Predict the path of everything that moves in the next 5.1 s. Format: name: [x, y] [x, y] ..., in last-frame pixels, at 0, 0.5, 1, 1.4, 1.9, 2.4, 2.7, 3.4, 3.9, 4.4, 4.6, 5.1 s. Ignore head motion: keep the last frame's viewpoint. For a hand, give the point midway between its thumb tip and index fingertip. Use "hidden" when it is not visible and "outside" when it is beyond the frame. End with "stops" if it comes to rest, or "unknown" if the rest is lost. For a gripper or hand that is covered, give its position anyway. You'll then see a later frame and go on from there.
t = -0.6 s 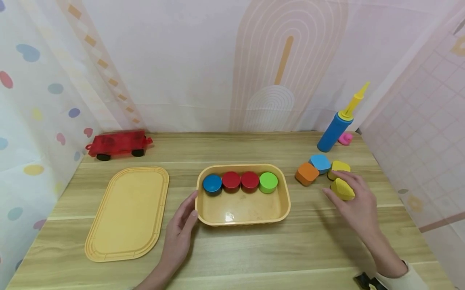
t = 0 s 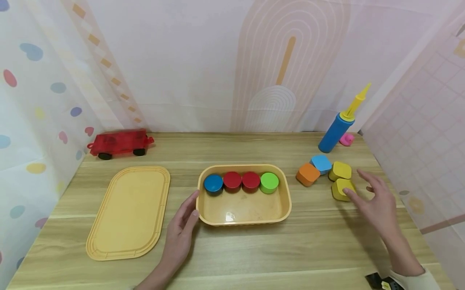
yellow square block: [344, 189] [344, 189] [344, 190] [344, 191] [343, 192] [341, 189] [337, 185] [305, 184] [273, 193] [251, 197] [244, 200] [232, 206]
right hand: [339, 180] [338, 184] [334, 188] [335, 190] [334, 193] [333, 190] [330, 186] [299, 185] [266, 194] [244, 197] [237, 200] [225, 206]

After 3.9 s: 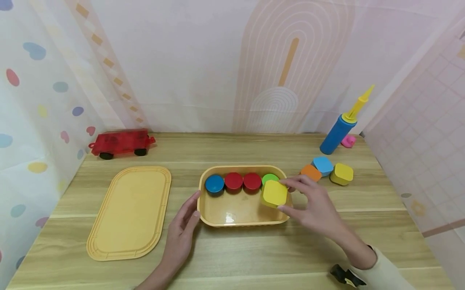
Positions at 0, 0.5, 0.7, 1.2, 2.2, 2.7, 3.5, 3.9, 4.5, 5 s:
yellow square block: [275, 194] [253, 198] [246, 201] [233, 207] [214, 210] stops
right hand: [268, 195] [245, 198] [239, 201] [226, 206] [209, 209] [213, 206] [240, 186] [259, 181] [295, 172] [325, 165]

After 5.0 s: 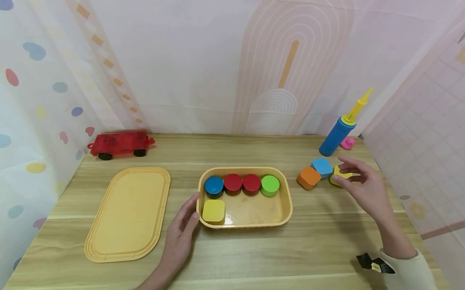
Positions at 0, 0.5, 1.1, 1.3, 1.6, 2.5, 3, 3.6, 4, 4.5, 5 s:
yellow square block: [341, 176] [341, 176] [341, 175] [340, 176] [340, 178] [352, 177] [327, 180] [302, 184] [288, 189] [269, 197] [254, 203]
right hand: [324, 167] [333, 167] [331, 173] [332, 175] [332, 177] [342, 177] [320, 180] [295, 185] [281, 190] [263, 197] [247, 202]

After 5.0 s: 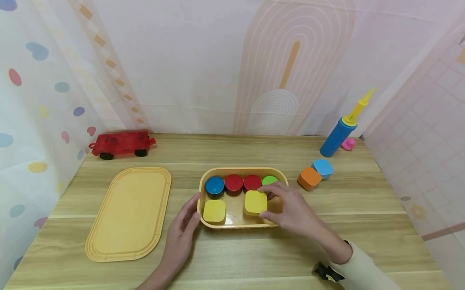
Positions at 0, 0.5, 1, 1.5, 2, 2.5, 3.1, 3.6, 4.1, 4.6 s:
yellow square block: [255, 203] [245, 207] [240, 210] [236, 213] stops
right hand: [248, 202] [237, 205] [233, 209] [229, 210] [234, 204] [262, 184] [292, 171] [310, 161] [312, 164] [311, 165]

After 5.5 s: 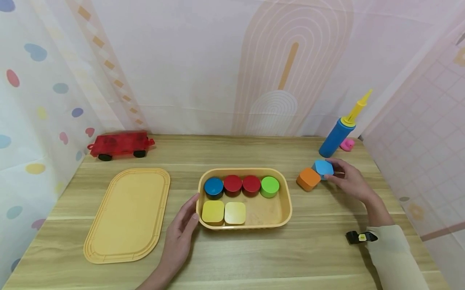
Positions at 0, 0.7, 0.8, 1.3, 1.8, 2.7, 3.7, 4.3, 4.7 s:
light blue square block: [323, 169] [327, 167] [328, 166] [332, 161] [325, 162] [299, 176] [274, 195] [264, 201] [261, 205]
right hand: [312, 167] [318, 165] [319, 164] [323, 159] [317, 161] [290, 176] [265, 195] [255, 201] [251, 204]

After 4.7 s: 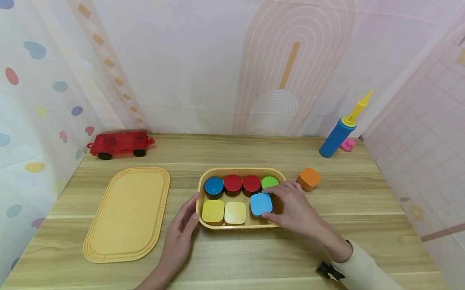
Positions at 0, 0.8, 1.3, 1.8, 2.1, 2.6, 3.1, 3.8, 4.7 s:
light blue square block: [261, 205] [257, 212] stops
right hand: [251, 204] [248, 210] [247, 210] [252, 205] [259, 201] [276, 189] [293, 179] [304, 176] [300, 181]

